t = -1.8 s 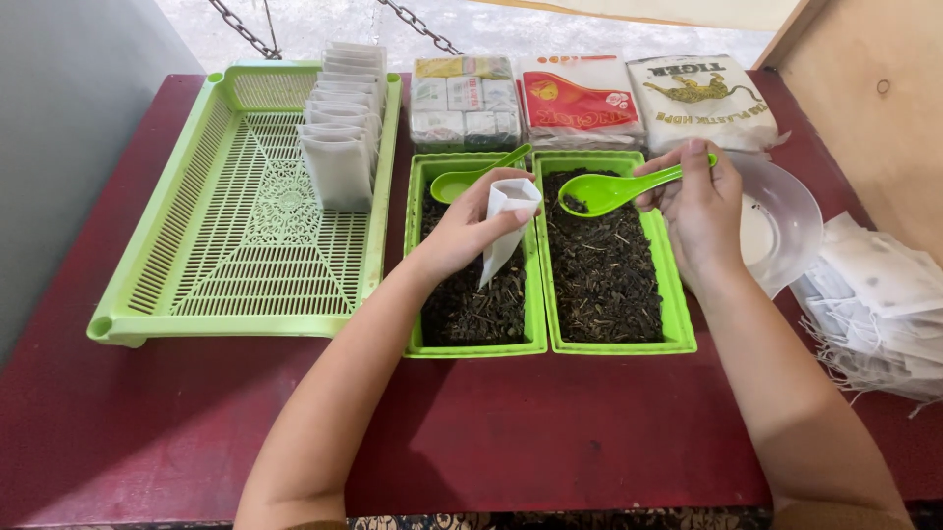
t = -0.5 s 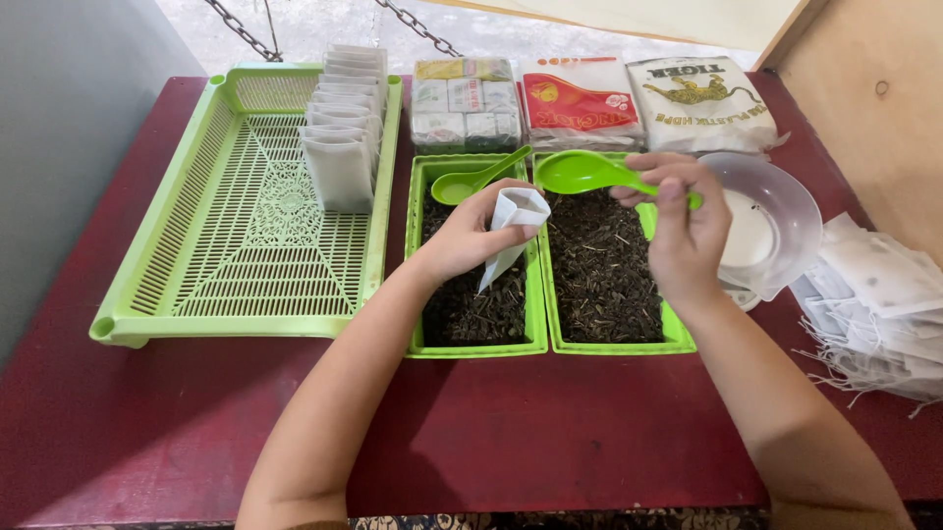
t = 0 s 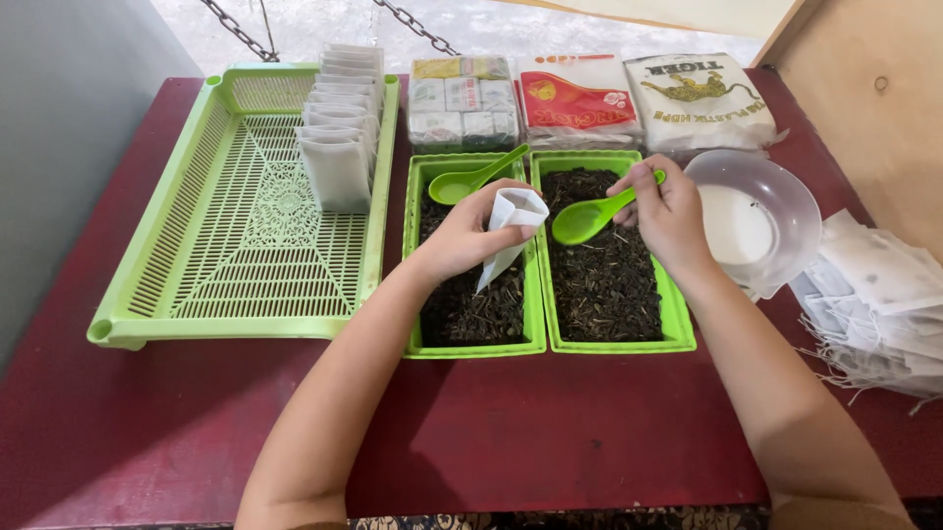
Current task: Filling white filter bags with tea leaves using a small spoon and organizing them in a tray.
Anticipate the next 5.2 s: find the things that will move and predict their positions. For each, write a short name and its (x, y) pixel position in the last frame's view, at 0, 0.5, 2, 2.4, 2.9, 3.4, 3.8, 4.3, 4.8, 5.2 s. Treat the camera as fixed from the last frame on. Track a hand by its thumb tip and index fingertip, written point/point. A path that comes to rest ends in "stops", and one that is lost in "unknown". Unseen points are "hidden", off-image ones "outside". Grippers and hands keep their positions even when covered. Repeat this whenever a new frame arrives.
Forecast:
green plastic spoon: (598, 212) (616, 259) (607, 181) (599, 184) (613, 177) (592, 173) (555, 182) (602, 190) (597, 193) (609, 189)
right hand: (643, 160)/(628, 184) (625, 193)/(618, 221) (624, 181)/(621, 191) (612, 185)/(608, 192) (679, 146)/(647, 167) (679, 158)/(632, 177) (596, 238)/(571, 223) (639, 174)/(625, 189) (621, 178)/(611, 194) (632, 173)/(626, 189)

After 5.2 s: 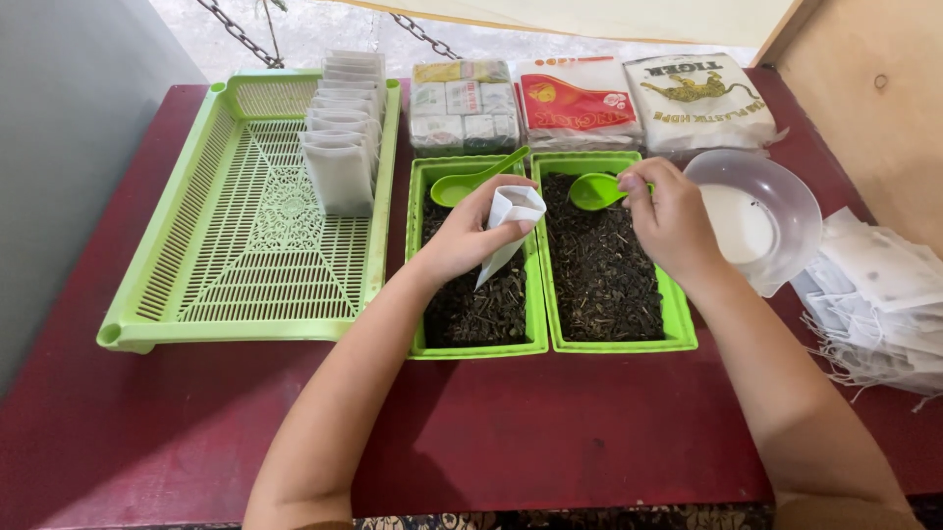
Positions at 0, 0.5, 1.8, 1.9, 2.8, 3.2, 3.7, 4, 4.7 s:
green plastic spoon: (609, 190) (632, 256) (638, 278) (635, 277) (631, 264) (626, 223) (611, 191) (588, 189) (582, 189)
left hand: (529, 229)/(536, 188) (530, 226)/(538, 193) (531, 233)/(539, 195) (531, 234)/(538, 196) (531, 235)/(539, 197) (532, 234)/(540, 197) (532, 243)/(540, 202) (534, 242)/(542, 208) (538, 243)/(539, 216)
right hand: (631, 174)/(626, 190) (642, 205)/(630, 226) (629, 235)/(617, 251) (627, 229)/(620, 250) (629, 197)/(623, 223) (673, 149)/(650, 177) (696, 144)/(660, 163) (646, 186)/(628, 191) (637, 200)/(622, 199)

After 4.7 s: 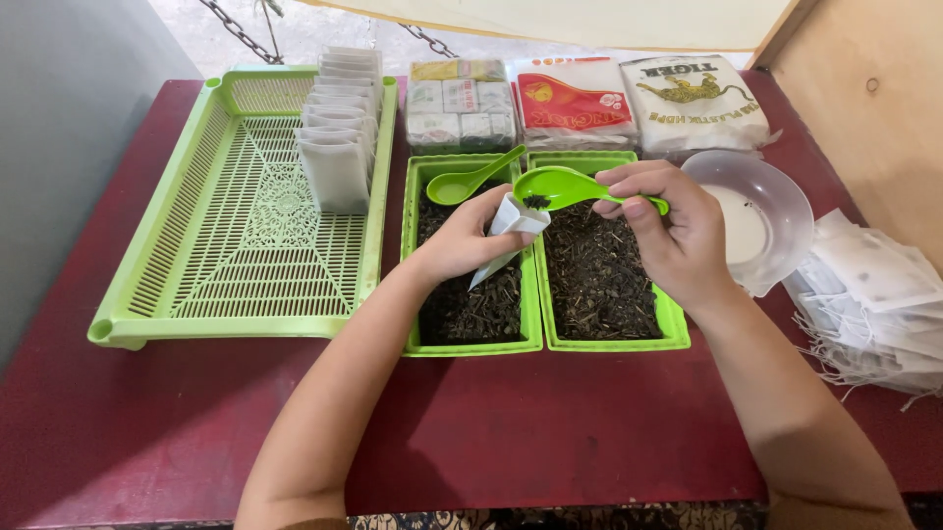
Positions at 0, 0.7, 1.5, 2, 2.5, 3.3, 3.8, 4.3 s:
green plastic spoon: (578, 187) (587, 179) (626, 251) (606, 173) stops
white filter bag: (508, 236) (507, 229) (507, 216) (497, 220) (521, 236) (533, 197) (534, 224) (530, 214)
left hand: (533, 241)/(535, 214) (524, 225)/(529, 200) (525, 220)/(531, 187) (491, 178)/(530, 179) (509, 191)/(545, 187) (531, 240)/(528, 202) (524, 233)/(521, 219) (527, 220)/(524, 199)
right hand: (632, 198)/(617, 197) (651, 198)/(624, 195) (629, 192)/(622, 204) (640, 167)/(674, 128) (552, 254)/(550, 239) (540, 227)/(536, 211) (545, 241)/(541, 220) (542, 246)/(539, 234)

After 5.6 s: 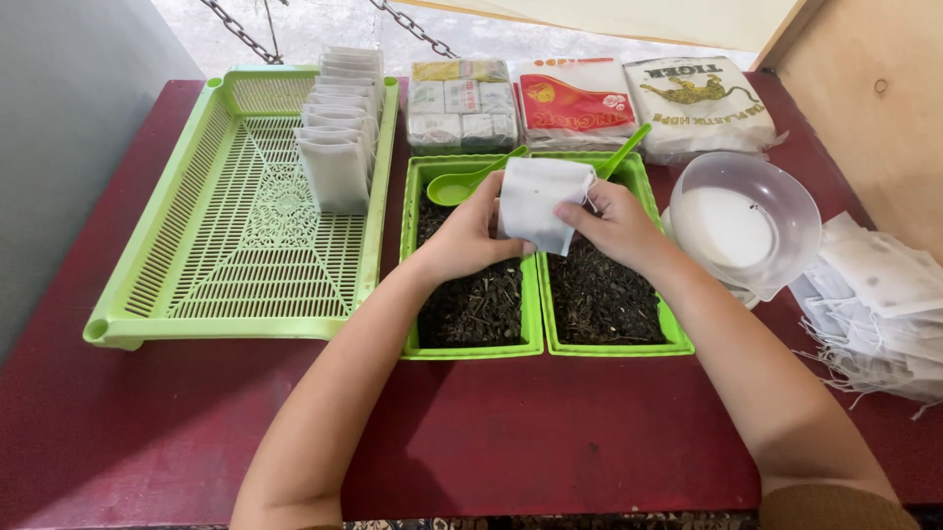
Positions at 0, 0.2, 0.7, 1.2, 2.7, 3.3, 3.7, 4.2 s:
white filter bag: (541, 205) (544, 197) (550, 200) (552, 199) (558, 202) (531, 169) (534, 172) (541, 183)
left hand: (537, 248)/(531, 179) (533, 243)/(528, 174) (536, 241)/(535, 193) (533, 243)/(534, 198) (531, 239)/(534, 227) (518, 219)/(532, 178) (521, 222)/(535, 177) (527, 232)/(541, 189)
right hand: (558, 207)/(549, 200) (547, 244)/(544, 205) (537, 248)/(533, 202) (549, 241)/(542, 204) (571, 181)/(571, 216) (558, 221)/(563, 205) (555, 219)/(549, 198) (555, 224)/(548, 208)

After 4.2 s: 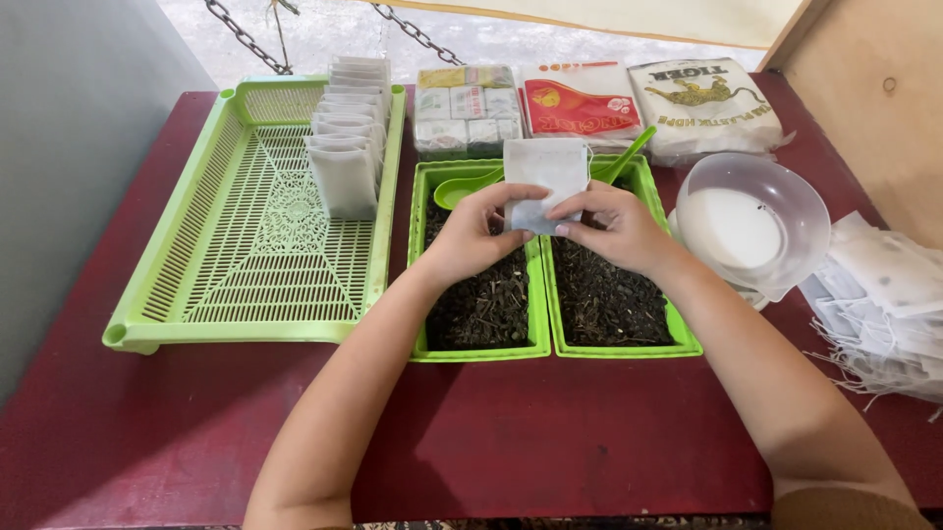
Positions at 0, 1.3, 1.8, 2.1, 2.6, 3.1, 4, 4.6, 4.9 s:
left hand: (532, 235)/(545, 193) (529, 234)/(539, 183) (527, 233)/(533, 177) (526, 228)/(514, 210) (530, 230)/(534, 200) (527, 229)/(537, 180) (523, 227)/(543, 189) stops
right hand: (560, 228)/(552, 212) (553, 243)/(546, 200) (554, 237)/(540, 200) (554, 232)/(542, 203) (554, 238)/(540, 206) (554, 238)/(536, 211) (555, 226)/(544, 189) (553, 229)/(544, 196) (558, 233)/(545, 217)

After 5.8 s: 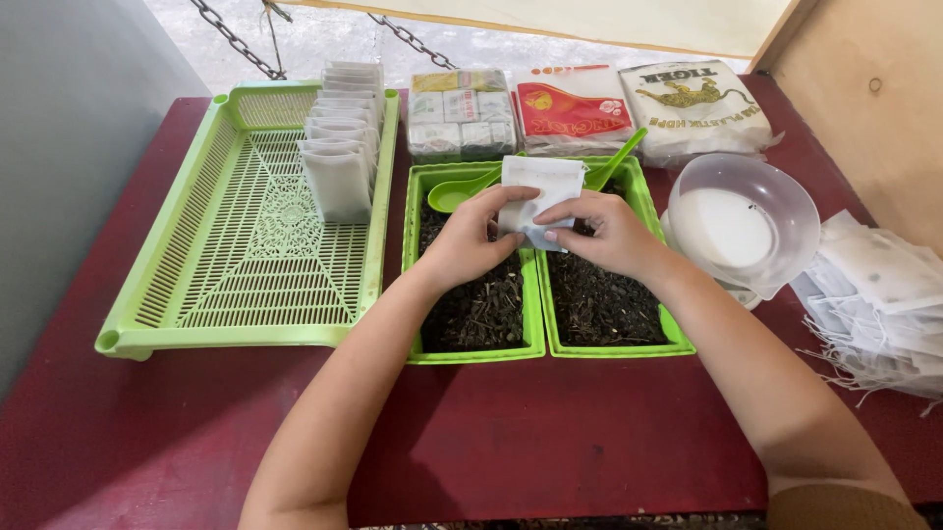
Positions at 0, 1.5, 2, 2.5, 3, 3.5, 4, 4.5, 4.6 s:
white filter bag: (539, 200) (538, 193) (536, 181) (540, 183) (545, 185) (547, 185) (552, 191) (549, 187) (552, 182)
left hand: (517, 234)/(539, 190) (518, 235)/(531, 172) (524, 229)/(531, 168) (518, 226)/(528, 199) (515, 227)/(535, 191) (524, 222)/(537, 189) (517, 232)/(535, 186) (516, 224)/(519, 184) (510, 214)/(508, 190)

